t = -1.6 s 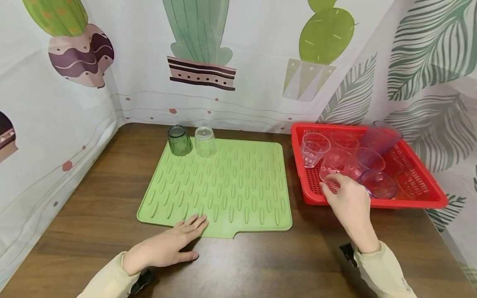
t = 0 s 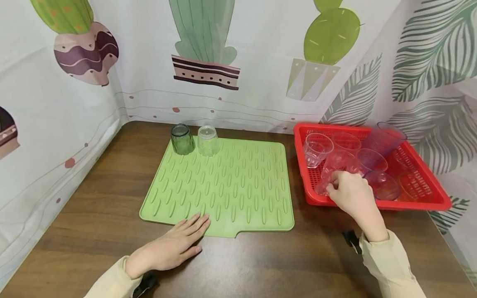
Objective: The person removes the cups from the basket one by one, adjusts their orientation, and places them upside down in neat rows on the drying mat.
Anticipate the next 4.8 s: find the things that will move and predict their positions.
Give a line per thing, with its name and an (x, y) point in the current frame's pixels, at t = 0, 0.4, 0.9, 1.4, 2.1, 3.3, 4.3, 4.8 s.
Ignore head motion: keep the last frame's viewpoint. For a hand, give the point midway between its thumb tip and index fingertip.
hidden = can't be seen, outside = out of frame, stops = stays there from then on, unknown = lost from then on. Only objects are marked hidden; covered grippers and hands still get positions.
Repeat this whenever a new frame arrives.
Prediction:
small pink glass: (330, 184) (327, 182) (327, 173) (330, 166) (333, 161) (320, 166) (295, 170) (289, 175)
right hand: (323, 184) (324, 177) (327, 169) (333, 163) (339, 160) (330, 165) (306, 174) (300, 179)

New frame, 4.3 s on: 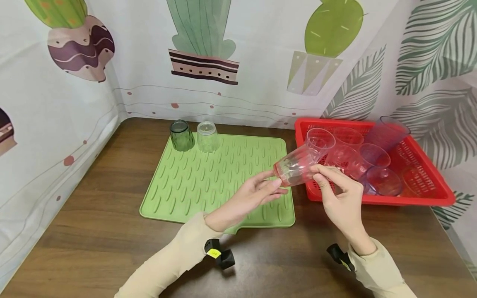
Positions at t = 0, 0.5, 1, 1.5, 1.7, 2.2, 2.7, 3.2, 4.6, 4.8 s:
small pink glass: (296, 167) (289, 172) (280, 177) (267, 176) (260, 173) (245, 175) (240, 168) (237, 159) (234, 143) (234, 142)
left hand: (275, 177) (272, 174) (263, 175) (248, 170) (242, 163) (240, 162) (237, 157) (234, 146) (231, 132) (231, 132)
right hand: (307, 171) (301, 176) (301, 175) (302, 180) stops

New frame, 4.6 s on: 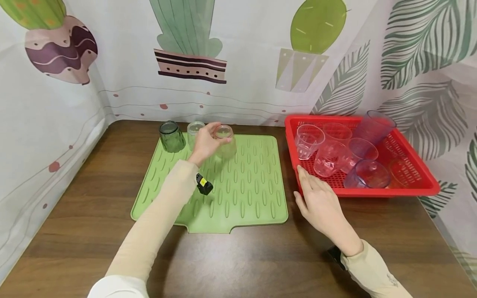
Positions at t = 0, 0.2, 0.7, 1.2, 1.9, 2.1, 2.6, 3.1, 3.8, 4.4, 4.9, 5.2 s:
left hand: (221, 131) (222, 131) (223, 130) (221, 129) (218, 145) (219, 156) (216, 174) (202, 198) (195, 226) stops
right hand: (292, 180) (291, 179) (291, 179) (291, 179) (291, 180) (291, 180) (290, 180) (289, 178) (314, 160) (318, 161) stops

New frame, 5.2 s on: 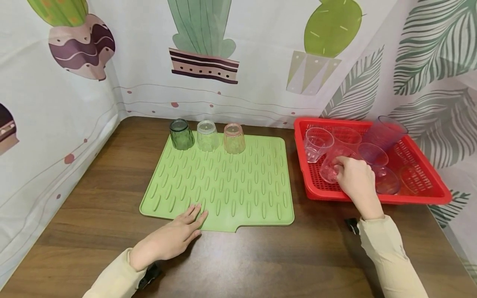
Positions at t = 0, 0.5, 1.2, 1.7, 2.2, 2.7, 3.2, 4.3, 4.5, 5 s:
larger pink glass: (335, 164) (335, 161) (333, 159) (332, 157) (332, 154) (327, 154) (316, 157) (301, 161) (300, 162) (278, 164)
right hand: (329, 164) (332, 161) (333, 159) (334, 157) (338, 154) (333, 155) (325, 159) (312, 162) (311, 163) (304, 177)

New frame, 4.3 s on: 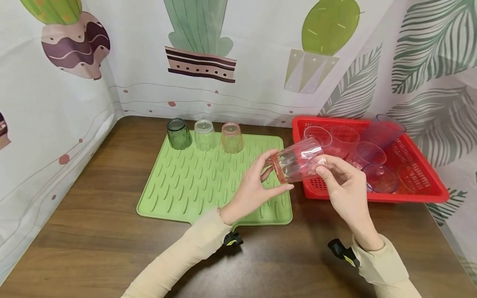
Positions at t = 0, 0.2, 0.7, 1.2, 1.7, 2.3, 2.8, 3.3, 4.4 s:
larger pink glass: (298, 161) (298, 161) (275, 164) (263, 162) (263, 160) (265, 153) (263, 147) (263, 142) (264, 139)
left hand: (280, 168) (278, 167) (262, 156) (259, 150) (263, 147) (266, 140) (264, 134) (264, 131) (259, 128)
right hand: (310, 162) (308, 163) (302, 177) (297, 189) stops

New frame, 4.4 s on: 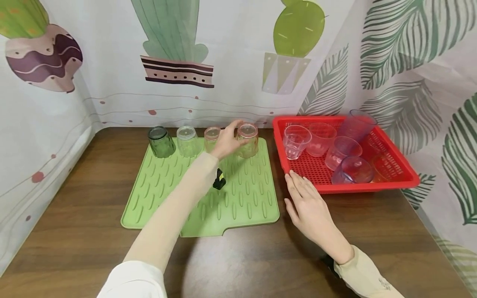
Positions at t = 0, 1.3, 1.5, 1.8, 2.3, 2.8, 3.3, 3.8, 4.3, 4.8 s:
left hand: (241, 131) (200, 230) (196, 239) (193, 243) stops
right hand: (281, 187) (280, 188) (280, 188) (280, 185) (289, 160) (297, 141) (290, 140) (287, 145) (288, 143) (292, 142)

